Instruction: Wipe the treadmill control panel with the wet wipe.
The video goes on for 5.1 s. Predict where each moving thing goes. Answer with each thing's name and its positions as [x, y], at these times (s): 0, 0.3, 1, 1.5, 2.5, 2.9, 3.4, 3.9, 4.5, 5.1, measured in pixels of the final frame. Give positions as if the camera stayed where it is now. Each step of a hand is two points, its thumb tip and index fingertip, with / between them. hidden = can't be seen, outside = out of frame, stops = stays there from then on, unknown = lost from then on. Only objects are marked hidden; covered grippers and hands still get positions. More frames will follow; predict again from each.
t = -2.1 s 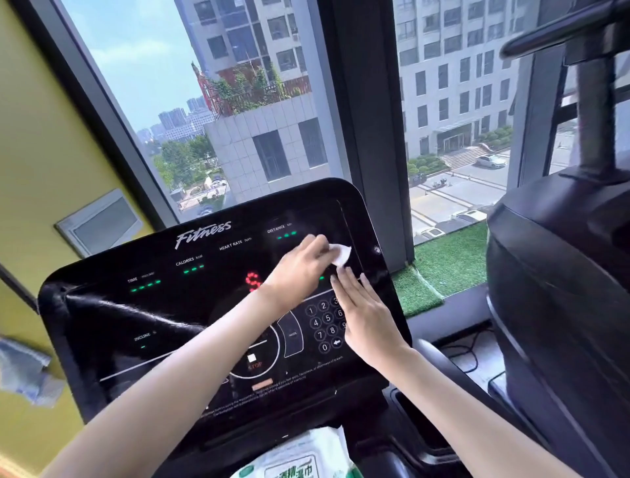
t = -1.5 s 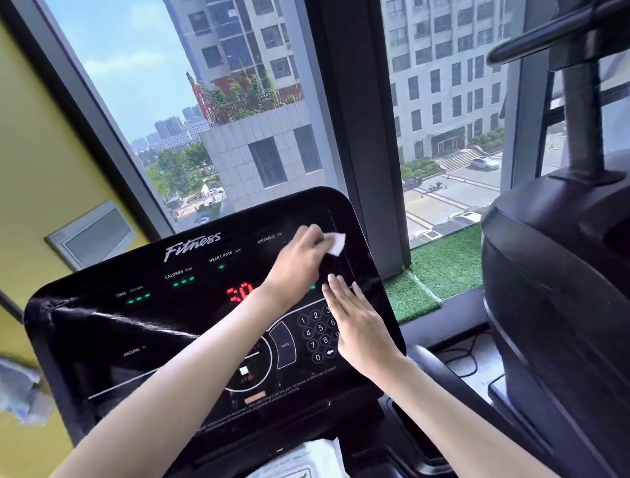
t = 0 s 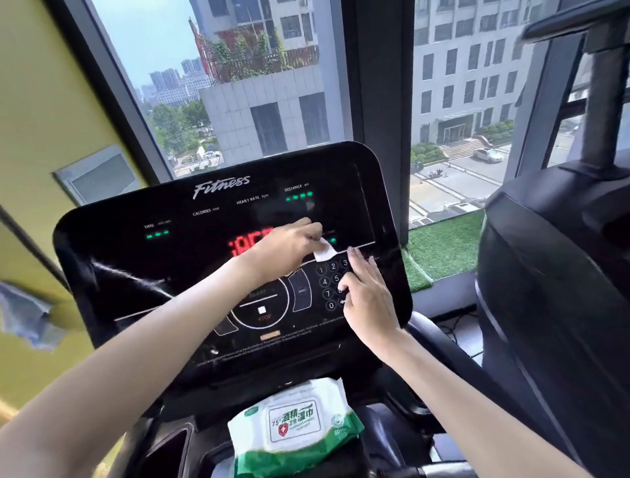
white wet wipe: [325, 251] [275, 267] [245, 275] [242, 299] [230, 289] [208, 301] [228, 303] [237, 294] [243, 287] [262, 270]
left hand: [294, 249]/[320, 251] [244, 269]/[272, 269] [242, 275]/[244, 247] [236, 277]/[237, 277] [210, 274]/[217, 278] [172, 280]/[172, 284] [186, 259]/[201, 268] [215, 287]/[219, 277] [189, 273]/[218, 258] [261, 247]/[266, 257]
right hand: [352, 296]/[346, 295] [331, 295]/[321, 299] [258, 261]/[259, 260] [246, 267]/[243, 271] [249, 277]/[243, 282] [254, 265]/[254, 268] [227, 278]/[215, 282] [236, 275]/[224, 272] [256, 256]/[252, 266] [262, 259]/[268, 242]

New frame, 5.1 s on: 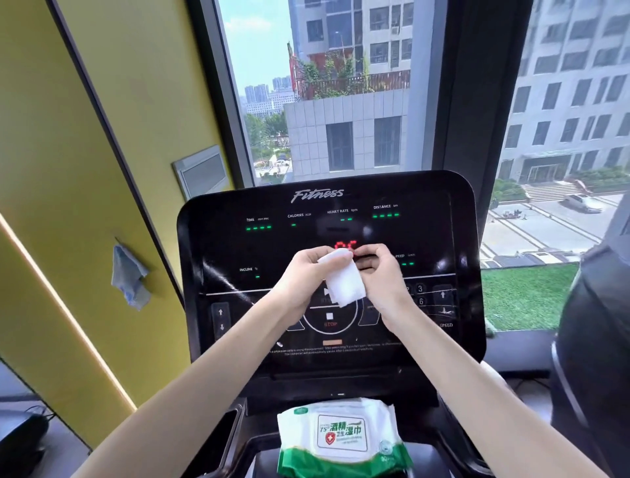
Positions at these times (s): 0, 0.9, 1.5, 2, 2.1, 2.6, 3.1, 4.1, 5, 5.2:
white wet wipe: [344, 278] [347, 210] [409, 204] [453, 196] [456, 203] [434, 226] [436, 260] [233, 238] [345, 291] [341, 325]
left hand: [349, 256]/[351, 266] [326, 235]/[341, 214] [383, 222]/[399, 213] [434, 199]/[442, 199] [439, 201]/[446, 200] [440, 247]/[453, 239] [446, 282]/[440, 285] [227, 255]/[232, 236] [330, 306]/[345, 287] [323, 325]/[340, 323]
right hand: [345, 268]/[353, 253] [425, 279]/[423, 243] [447, 285]/[445, 247] [469, 299]/[458, 268] [471, 297]/[460, 268] [473, 309]/[463, 298] [479, 324]/[464, 320] [363, 329]/[348, 293] [371, 344]/[356, 332] [374, 353]/[360, 350]

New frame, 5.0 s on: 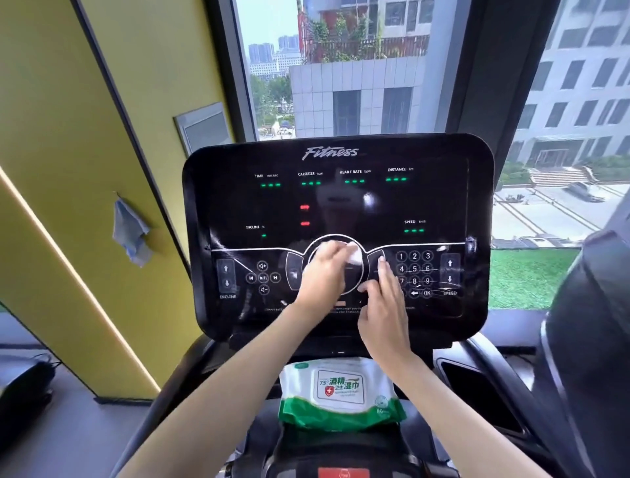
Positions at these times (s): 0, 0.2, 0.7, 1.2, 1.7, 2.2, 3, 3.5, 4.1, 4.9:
white wet wipe: [352, 254] [347, 286] [362, 290] [361, 317] [362, 326] [232, 252] [241, 244] [252, 247] [278, 302] [322, 298]
left hand: [336, 268]/[353, 250] [329, 286]/[346, 285] [343, 291]/[361, 290] [339, 314]/[360, 311] [338, 327]/[358, 326] [222, 266]/[230, 252] [230, 259]/[239, 246] [238, 260]/[250, 248] [259, 308]/[274, 301] [307, 307]/[315, 298]
right hand: [375, 307]/[361, 295] [377, 315]/[364, 312] [378, 343]/[367, 339] [382, 348]/[371, 343] [387, 354]/[376, 339] [333, 350]/[314, 317] [335, 337]/[313, 311] [334, 339]/[311, 308] [329, 339]/[310, 309] [362, 345]/[340, 309]

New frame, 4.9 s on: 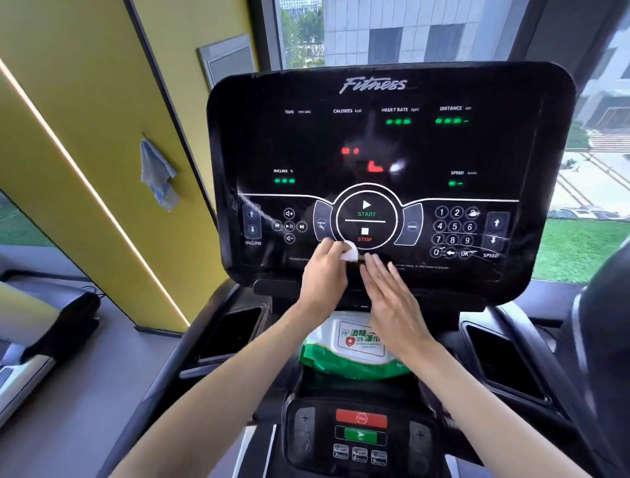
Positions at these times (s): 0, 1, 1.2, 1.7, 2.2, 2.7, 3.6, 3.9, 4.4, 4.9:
white wet wipe: [349, 251] [333, 257] [285, 187] [283, 186] [294, 233] [295, 232] [273, 133] [339, 226] [256, 174] [235, 216]
left hand: [333, 259]/[342, 250] [312, 257]/[329, 255] [274, 203]/[282, 191] [273, 200]/[281, 190] [291, 229]/[296, 228] [294, 231]/[296, 222] [269, 148]/[273, 142] [316, 240]/[336, 232] [245, 191]/[251, 182] [227, 230]/[233, 223]
right hand: [388, 301]/[368, 263] [393, 308]/[378, 272] [395, 308]/[376, 271] [390, 303]/[375, 271] [364, 281]/[352, 254] [305, 240]/[305, 220] [357, 235]/[351, 195] [370, 271]/[358, 232] [370, 283]/[356, 255] [371, 295]/[362, 270]

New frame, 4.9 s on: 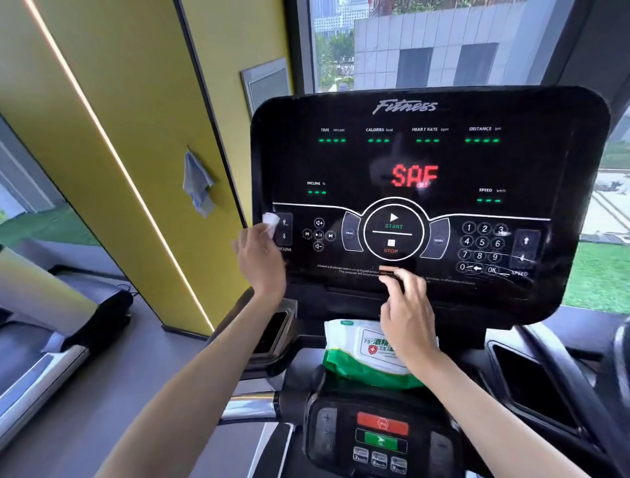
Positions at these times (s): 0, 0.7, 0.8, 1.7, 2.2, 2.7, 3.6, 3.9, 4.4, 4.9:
white wet wipe: [270, 223] [389, 256] [415, 261] [473, 262] [492, 175] [554, 210] [492, 283] [490, 239] [488, 204] [476, 221]
left hand: [262, 235]/[267, 229] [384, 281]/[388, 265] [410, 284]/[413, 270] [463, 283]/[468, 269] [476, 191]/[483, 178] [501, 235]/[534, 224] [466, 269]/[483, 286] [443, 256]/[478, 249] [444, 231]/[479, 215] [436, 239]/[470, 229]
right hand: [395, 305]/[387, 280] [447, 309]/[439, 280] [455, 310]/[449, 282] [511, 334]/[503, 304] [527, 337]/[520, 307] [522, 338]/[517, 312] [495, 343]/[494, 312] [491, 339]/[493, 311] [491, 346]/[492, 315] [488, 355]/[492, 316]

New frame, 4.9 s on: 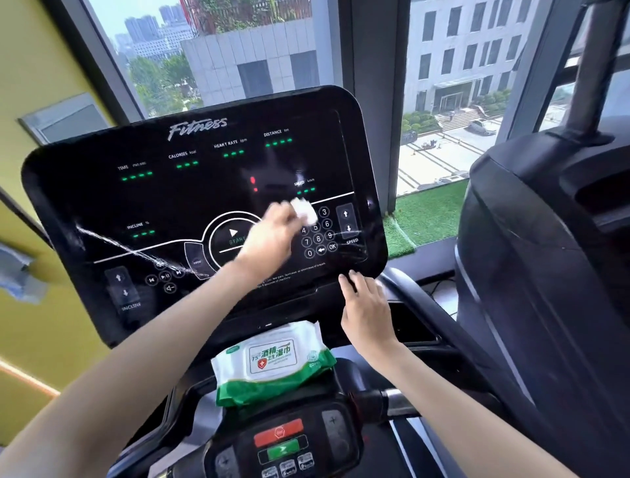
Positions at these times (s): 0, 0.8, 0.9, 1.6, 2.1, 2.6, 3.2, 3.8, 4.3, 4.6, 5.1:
white wet wipe: [303, 211] [247, 191] [216, 177] [270, 269] [262, 266] [232, 275] [207, 289] [176, 288] [156, 313] [200, 307] [300, 280]
left hand: [279, 238]/[302, 219] [228, 223]/[247, 200] [206, 210]/[220, 185] [243, 287]/[272, 269] [237, 286]/[263, 267] [209, 293]/[231, 276] [184, 309]/[206, 292] [161, 314]/[173, 294] [141, 331]/[152, 320] [184, 321]/[195, 311] [285, 295]/[294, 287]
right hand: [355, 318]/[346, 285] [326, 314]/[314, 286] [314, 318]/[302, 293] [303, 313]/[291, 301] [302, 308]/[291, 300] [284, 312]/[272, 308] [276, 315]/[265, 309] [276, 315]/[265, 309] [276, 315]/[266, 309] [277, 315]/[265, 308] [324, 306]/[309, 290]

